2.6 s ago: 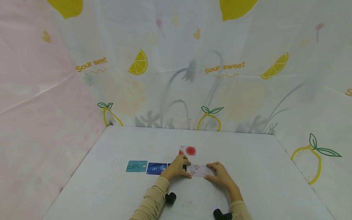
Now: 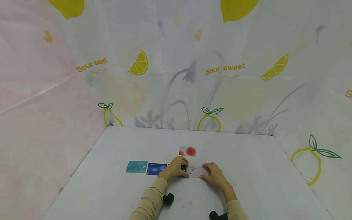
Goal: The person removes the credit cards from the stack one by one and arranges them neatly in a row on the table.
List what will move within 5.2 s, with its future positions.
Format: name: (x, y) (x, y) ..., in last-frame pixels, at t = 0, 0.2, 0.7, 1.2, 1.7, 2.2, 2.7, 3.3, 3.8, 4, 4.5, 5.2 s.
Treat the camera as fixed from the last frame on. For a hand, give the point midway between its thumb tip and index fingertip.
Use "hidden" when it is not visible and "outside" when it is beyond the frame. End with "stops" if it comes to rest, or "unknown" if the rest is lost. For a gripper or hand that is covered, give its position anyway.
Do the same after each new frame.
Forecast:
left hand: (186, 172) (186, 171) (185, 172) (185, 171) (183, 157) (179, 153) (180, 153) (180, 153) (180, 152) (180, 152) (178, 152) (181, 149)
right hand: (198, 173) (198, 173) (199, 172) (198, 171) (194, 158) (190, 154) (191, 154) (191, 154) (189, 152) (189, 153) (191, 152) (194, 150)

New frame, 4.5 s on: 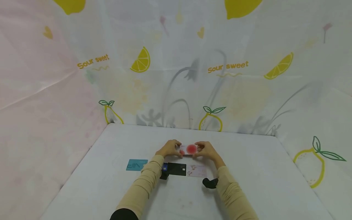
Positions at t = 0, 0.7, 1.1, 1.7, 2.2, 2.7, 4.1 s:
white card with red circles: (189, 149) (191, 147) (193, 148) (198, 150) (205, 152) (211, 155) (219, 171)
left hand: (179, 151) (182, 148) (183, 149) (188, 151) (195, 153) (201, 156) (208, 172)
right hand: (191, 151) (194, 149) (196, 149) (202, 152) (209, 154) (215, 156) (222, 173)

